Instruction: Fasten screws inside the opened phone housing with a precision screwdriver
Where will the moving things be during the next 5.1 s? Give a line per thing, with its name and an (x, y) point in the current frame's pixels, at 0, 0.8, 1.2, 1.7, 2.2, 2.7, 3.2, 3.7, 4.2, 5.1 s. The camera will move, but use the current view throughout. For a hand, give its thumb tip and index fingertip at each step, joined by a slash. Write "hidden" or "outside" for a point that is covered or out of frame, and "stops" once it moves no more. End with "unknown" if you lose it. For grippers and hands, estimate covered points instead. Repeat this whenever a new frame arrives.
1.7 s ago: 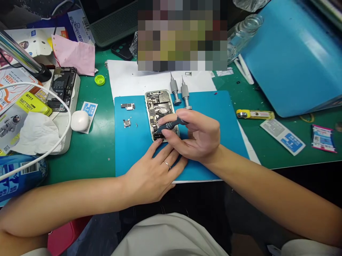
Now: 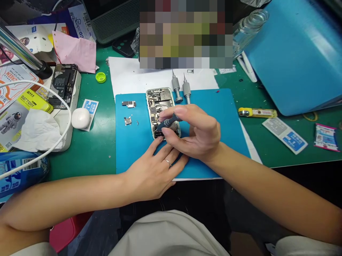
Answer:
dark grey precision screwdriver: (168, 122) (166, 123) (166, 121) (166, 121) (167, 121) (166, 121) (168, 120) (175, 112) stops
right hand: (163, 127)/(168, 117) (157, 129)/(169, 113) (159, 126)/(168, 110) (163, 126)/(170, 109) (159, 128)/(170, 111) (166, 124)/(171, 107) (160, 127)/(178, 106) (167, 121)/(184, 94) (169, 118)/(184, 94) (169, 118)/(183, 92)

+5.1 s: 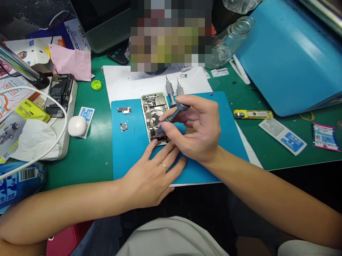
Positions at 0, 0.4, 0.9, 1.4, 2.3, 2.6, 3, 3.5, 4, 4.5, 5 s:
dark grey precision screwdriver: (170, 119) (171, 118) (166, 123) (160, 127) (169, 121) (176, 118) (174, 118) (165, 123) stops
left hand: (174, 186)/(186, 157) (175, 187)/(186, 157) (174, 186)/(187, 157) (174, 191)/(183, 161) (172, 188)/(183, 161) (171, 188)/(182, 162) (172, 189)/(182, 161) (176, 193)/(184, 159) (181, 200)/(185, 159) stops
right hand: (163, 125)/(174, 101) (164, 125)/(176, 102) (158, 131)/(168, 108) (152, 138)/(161, 115) (160, 128)/(173, 107) (167, 123)/(177, 102) (165, 124)/(176, 102) (156, 132)/(169, 113) (151, 132)/(163, 114) (153, 127)/(165, 108) (153, 130)/(163, 111)

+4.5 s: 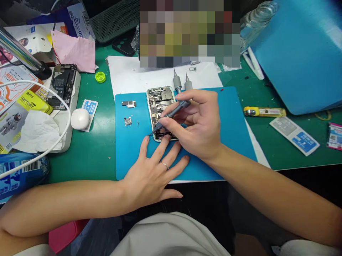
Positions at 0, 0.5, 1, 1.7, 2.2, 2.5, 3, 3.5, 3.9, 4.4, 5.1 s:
dark grey precision screwdriver: (169, 115) (171, 115) (178, 111) (183, 105) (218, 80) (235, 67) (210, 87) (199, 98) (197, 96) (197, 96) (199, 98)
left hand: (182, 194)/(189, 156) (182, 195)/(189, 155) (182, 193)/(188, 156) (180, 191)/(186, 157) (189, 200)/(199, 186) (176, 149)/(166, 143) (143, 156)/(138, 146) (158, 143)/(154, 145) (156, 140)/(149, 141) (156, 139)/(146, 138) (149, 141)/(147, 143)
right hand: (159, 121)/(173, 101) (159, 124)/(171, 103) (168, 117)/(186, 94) (172, 110)/(193, 90) (195, 91)/(234, 55) (219, 75)/(240, 38) (211, 90)/(192, 85) (206, 100)/(184, 100) (203, 95)/(182, 96) (203, 93)/(182, 96) (207, 97)/(185, 98)

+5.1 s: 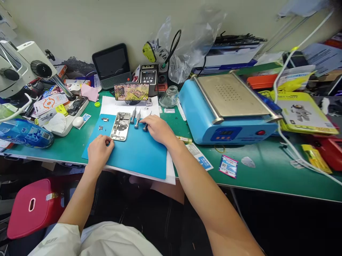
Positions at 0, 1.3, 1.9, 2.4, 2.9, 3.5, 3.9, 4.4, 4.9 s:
left hand: (111, 140)/(111, 143) (109, 137)/(110, 139) (110, 139)/(112, 136) (119, 140)/(116, 129) (128, 139)/(122, 120) (129, 139)/(127, 123) (126, 142)/(124, 127) (119, 145)/(121, 138) (121, 144)/(119, 133)
right hand: (149, 125)/(139, 123) (149, 123)/(141, 123) (147, 122)/(141, 121) (148, 121)/(142, 120) (139, 128)/(135, 123) (139, 128)/(136, 123) (141, 123)/(138, 120) stops

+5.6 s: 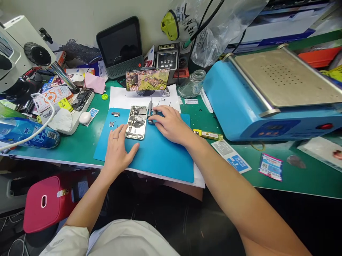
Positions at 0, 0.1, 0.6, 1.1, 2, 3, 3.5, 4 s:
grey precision screwdriver: (152, 117) (152, 117) (157, 120) (160, 118) (163, 114) (172, 111) (179, 110) (182, 108)
left hand: (137, 143)/(129, 125) (136, 143)/(128, 125) (137, 143)/(130, 127) (138, 144)/(132, 128) (139, 145)/(133, 129) (137, 200)/(152, 173) unknown
right hand: (157, 122)/(149, 121) (156, 122)/(150, 122) (156, 123)/(151, 125) (159, 119)/(156, 121) (156, 119)/(158, 104) (166, 110)/(172, 96) (173, 108)/(174, 97) (172, 107)/(170, 103)

